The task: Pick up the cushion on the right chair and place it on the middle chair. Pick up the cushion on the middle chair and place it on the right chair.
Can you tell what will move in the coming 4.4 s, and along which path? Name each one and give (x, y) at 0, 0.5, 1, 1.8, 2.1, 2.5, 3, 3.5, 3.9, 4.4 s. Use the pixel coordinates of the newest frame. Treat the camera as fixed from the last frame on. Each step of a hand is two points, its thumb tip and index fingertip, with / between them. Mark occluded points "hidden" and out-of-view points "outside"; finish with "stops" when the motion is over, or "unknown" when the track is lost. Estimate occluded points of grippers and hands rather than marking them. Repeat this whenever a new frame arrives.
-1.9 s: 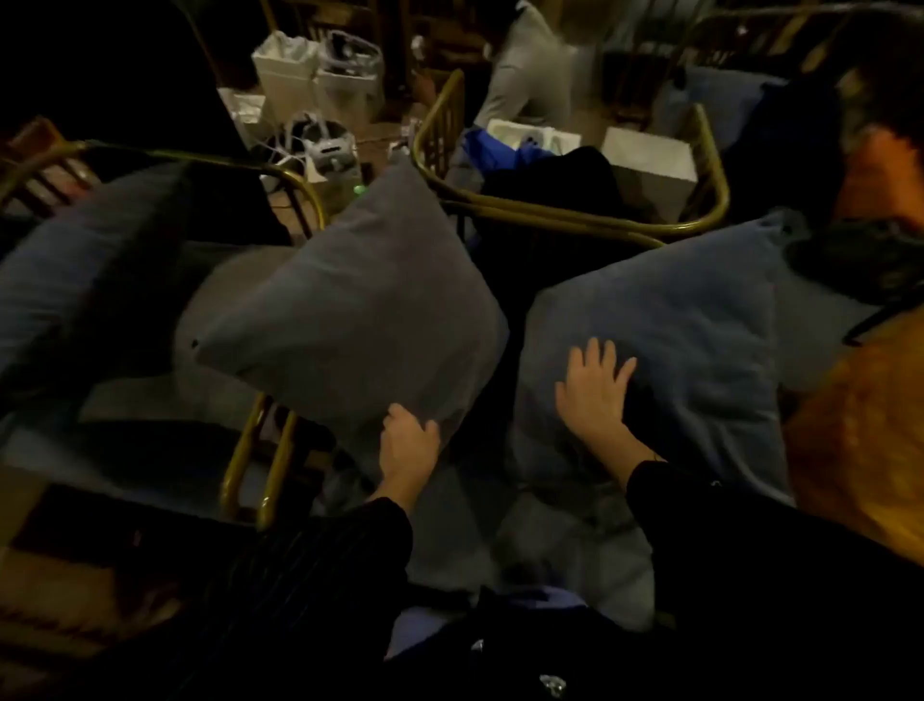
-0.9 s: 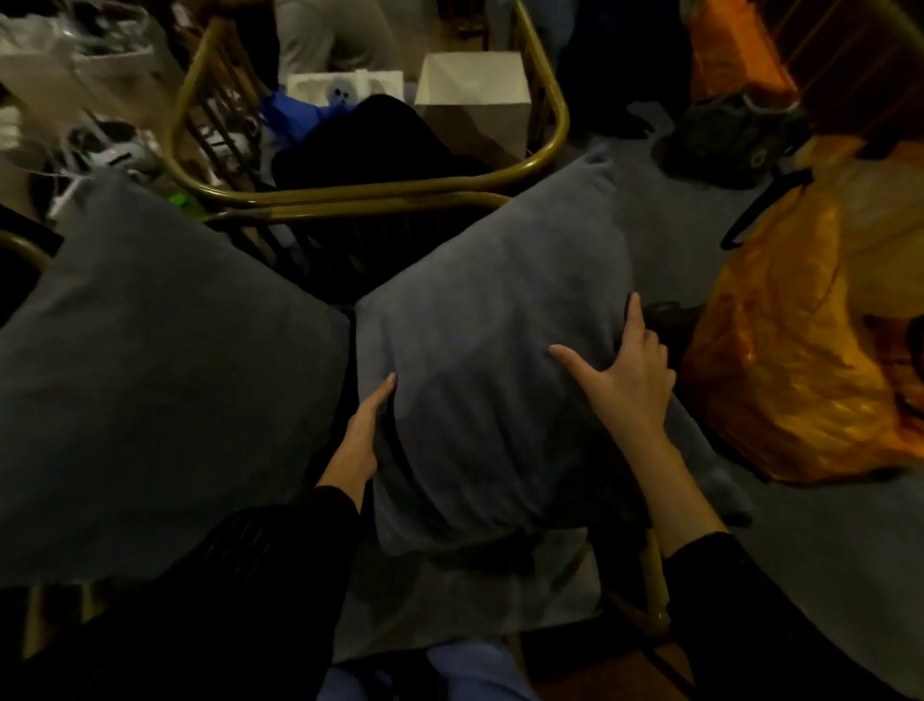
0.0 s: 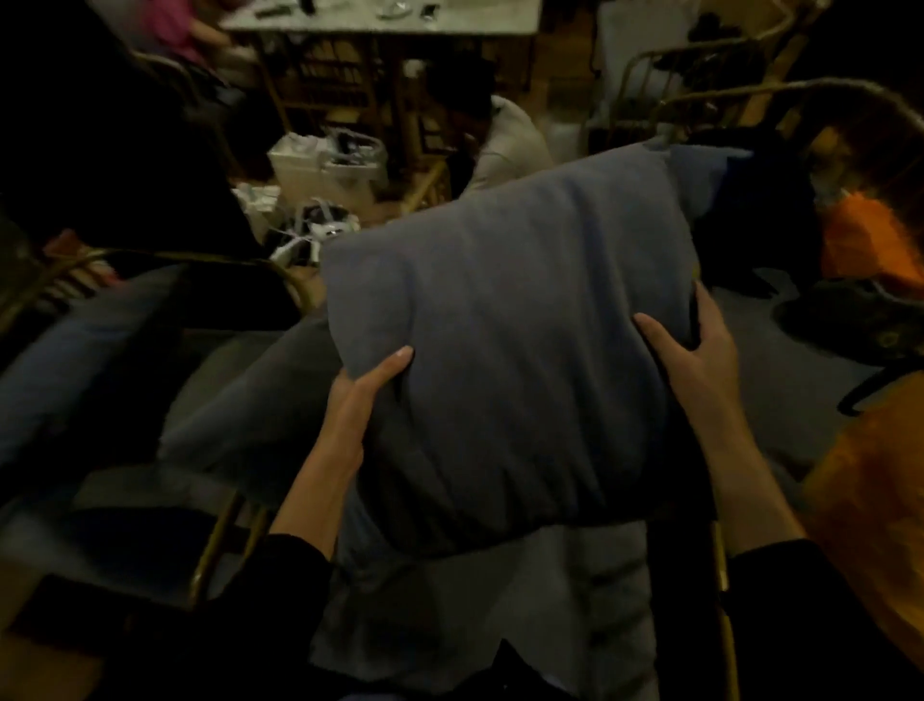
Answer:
large blue-gray cushion: (517, 354) (61, 330) (104, 353) (112, 358) stops
plain gray cushion: (260, 412) (260, 412) (260, 412) (260, 412) (300, 375) (346, 384) (414, 466) (468, 548) (471, 552) (464, 561)
left hand: (410, 351)/(394, 349) outside outside (278, 491)/(267, 488) (325, 474)/(278, 504) (324, 466)/(300, 498) (350, 524)/(334, 521) (398, 504)/(386, 502) (401, 508)/(372, 500) (235, 420)/(243, 404)
right hand: (640, 313)/(683, 274) (109, 259)/(190, 232) (146, 319)/(204, 302) (363, 365)/(391, 356) (401, 371)/(445, 348) (426, 337)/(447, 344) (535, 423)/(550, 433) (565, 541)/(598, 566) (551, 541)/(598, 559) (368, 465)/(395, 452)

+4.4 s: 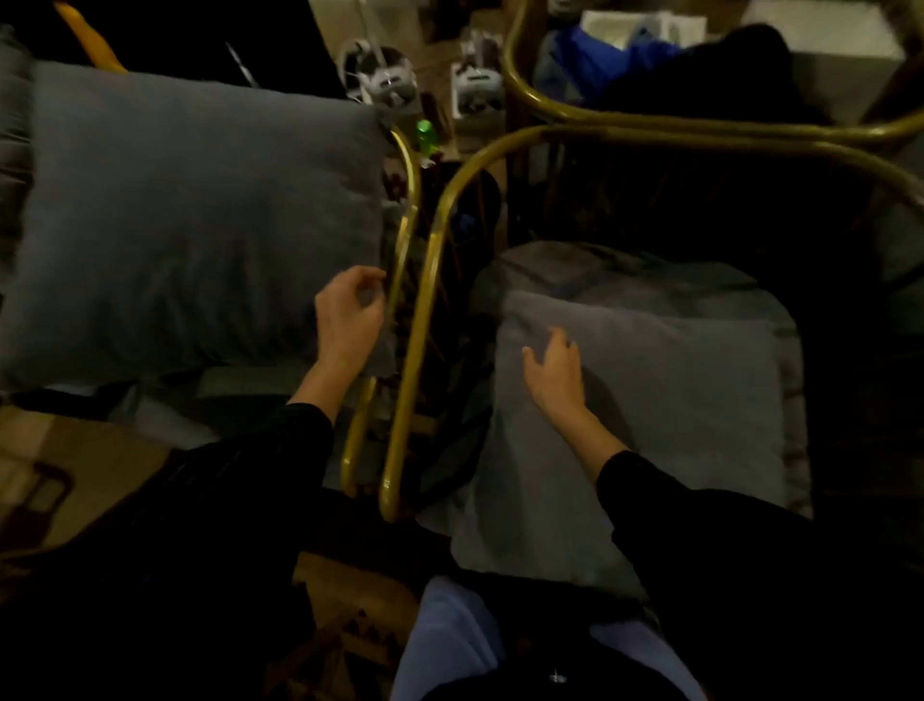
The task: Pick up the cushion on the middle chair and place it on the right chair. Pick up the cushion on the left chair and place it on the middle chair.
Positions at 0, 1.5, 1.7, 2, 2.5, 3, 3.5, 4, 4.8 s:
large blue-gray cushion: (195, 231) (569, 187) (688, 169) (726, 84) (655, 193) (652, 204) (661, 219) stops
slate blue cushion: hidden (252, 198) (252, 198) (252, 198) (252, 198) (252, 198) (252, 198) (252, 198) (253, 290)
left hand: (378, 297)/(381, 278) (469, 138)/(422, 139) (590, 198)/(574, 155) (609, 169)/(596, 120) (597, 186)/(559, 197) (590, 208)/(548, 211) (365, 277)/(370, 268) (128, 306)/(134, 291) (126, 233)/(140, 252)
right hand: (526, 350)/(550, 335) (720, 183)/(738, 197) (872, 180)/(887, 179) (886, 162)/outside (813, 212)/(826, 220) (782, 259)/(803, 265) (432, 288)/(439, 280) (209, 286)/(239, 273) (177, 257)/(258, 242)

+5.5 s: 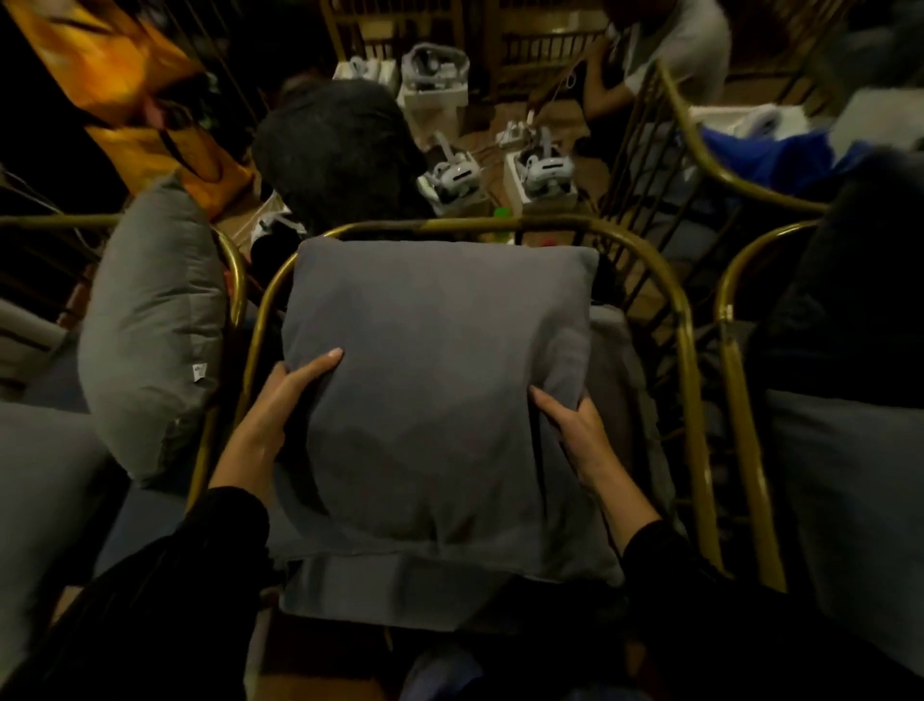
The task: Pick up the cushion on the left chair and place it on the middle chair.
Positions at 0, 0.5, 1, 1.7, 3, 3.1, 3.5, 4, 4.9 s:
slate blue cushion: (440, 405) (707, 357) (779, 435) (868, 448) stops
gray cushion with small stain: (621, 397) (621, 397) (621, 397) (621, 397) (458, 477) (461, 474) (463, 304) (469, 268) (474, 274)
left hand: (345, 344)/(319, 348) (824, 310)/(681, 278) outside/(828, 412) (589, 436)/(575, 412) (391, 463)/(359, 457) (392, 456)/(372, 451) (388, 341)/(357, 324) (403, 298)/(375, 286) (739, 414)/(722, 391)
right hand: (528, 388)/(545, 372) outside outside (737, 394)/(759, 356) (518, 477)/(569, 459) (520, 469)/(572, 450) (534, 337)/(595, 301) (532, 317)/(577, 284) (788, 423)/(795, 394)

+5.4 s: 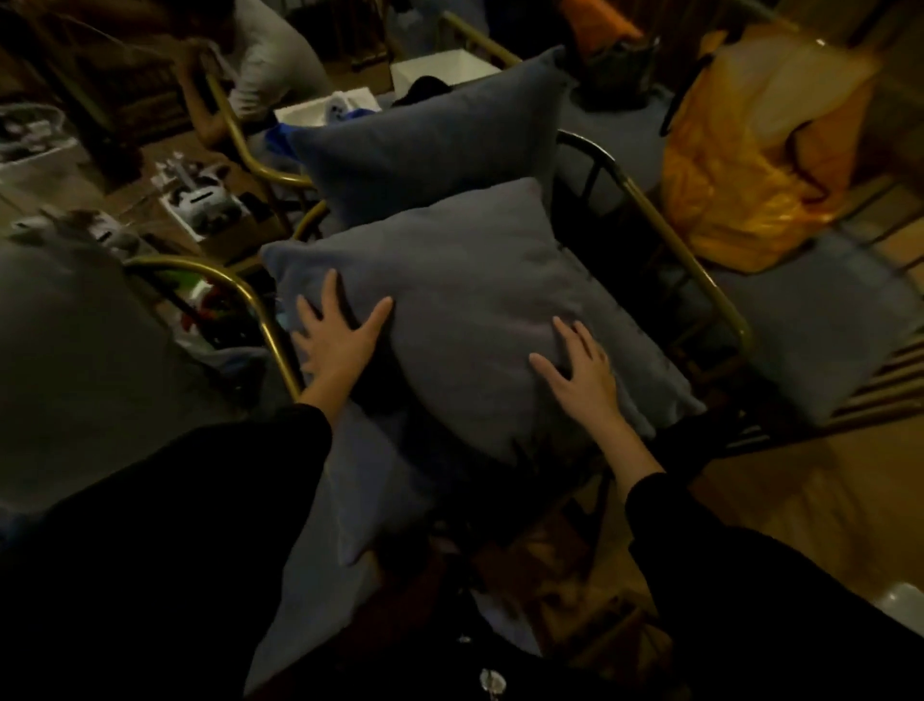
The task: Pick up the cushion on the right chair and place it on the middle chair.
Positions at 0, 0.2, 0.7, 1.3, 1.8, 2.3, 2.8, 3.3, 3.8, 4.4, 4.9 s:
slate blue cushion: (455, 347) (457, 349) (404, 362) (100, 581) (75, 670) (125, 607) (133, 600) (112, 568) stops
left hand: (390, 297)/(329, 274) (378, 321)/(303, 309) (305, 366)/(271, 362) outside outside (6, 670)/outside (29, 669)/outside outside outside outside outside
right hand: (532, 352)/(557, 319) (556, 303)/(584, 298) (512, 307)/(532, 292) (212, 536)/(262, 495) (155, 570)/(206, 529) (203, 558)/(255, 521) (176, 568)/(248, 504) (109, 616)/(143, 555) outside outside outside

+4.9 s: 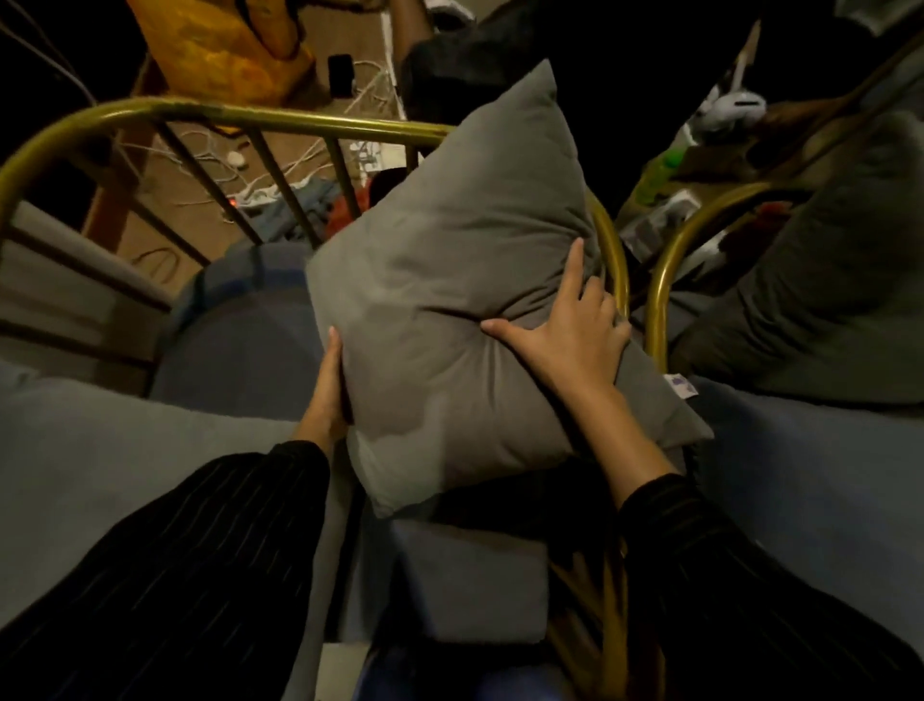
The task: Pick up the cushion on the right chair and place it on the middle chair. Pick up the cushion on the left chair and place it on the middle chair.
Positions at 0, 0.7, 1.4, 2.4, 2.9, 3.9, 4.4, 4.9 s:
plump gray cushion with white tag: (469, 311) (615, 456) outside (779, 509) stops
flat light gray cushion: (108, 484) (108, 484) (108, 484) (108, 484) (209, 501) (382, 472) (379, 496) (338, 506)
left hand: (334, 318)/(354, 338) (436, 465)/(426, 437) outside/(827, 483) outside/(189, 669) outside (244, 521)/(169, 479) (253, 495)/(200, 457) (218, 501)/(171, 453)
right hand: (482, 315)/(586, 238) (862, 466)/(908, 367) outside (372, 584)/(381, 516) (142, 531)/(187, 421) (452, 489)/(482, 470) (448, 501)/(480, 493) (430, 508)/(451, 502)

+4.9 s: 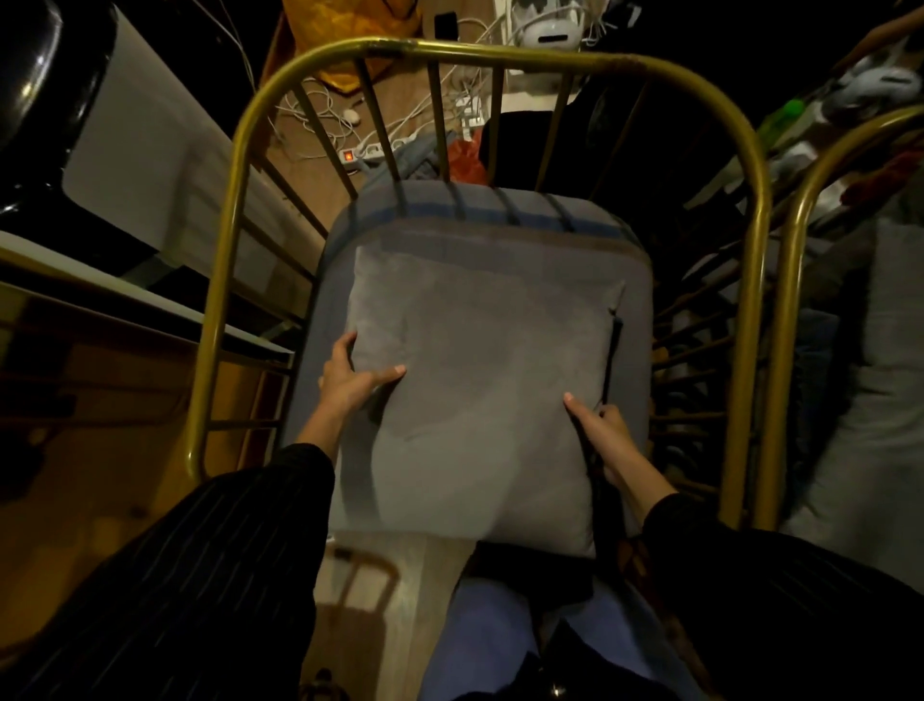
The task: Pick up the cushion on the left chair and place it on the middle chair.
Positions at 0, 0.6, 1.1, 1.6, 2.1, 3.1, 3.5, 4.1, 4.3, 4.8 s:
plump gray cushion with white tag: (873, 405) (873, 405) (873, 405) (873, 405) outside (474, 259) (478, 114) (503, 100) (501, 113) (488, 133)
flat light gray cushion: (474, 397) (479, 398) (472, 446) stops
left hand: (407, 363)/(355, 335) (402, 373)/(361, 345) (657, 418)/(643, 396) outside outside (348, 299)/(295, 204) (352, 184)/(296, 98) (405, 118)/(356, 94) (401, 133)/(355, 111) (384, 96)/(367, 126)
right hand: (565, 393)/(574, 398) (560, 393)/(597, 400) (697, 420)/(697, 402) outside outside (613, 316)/(692, 277) (601, 164)/(694, 96) (586, 183)/(664, 135) (571, 199)/(646, 154) (552, 160)/(628, 161)

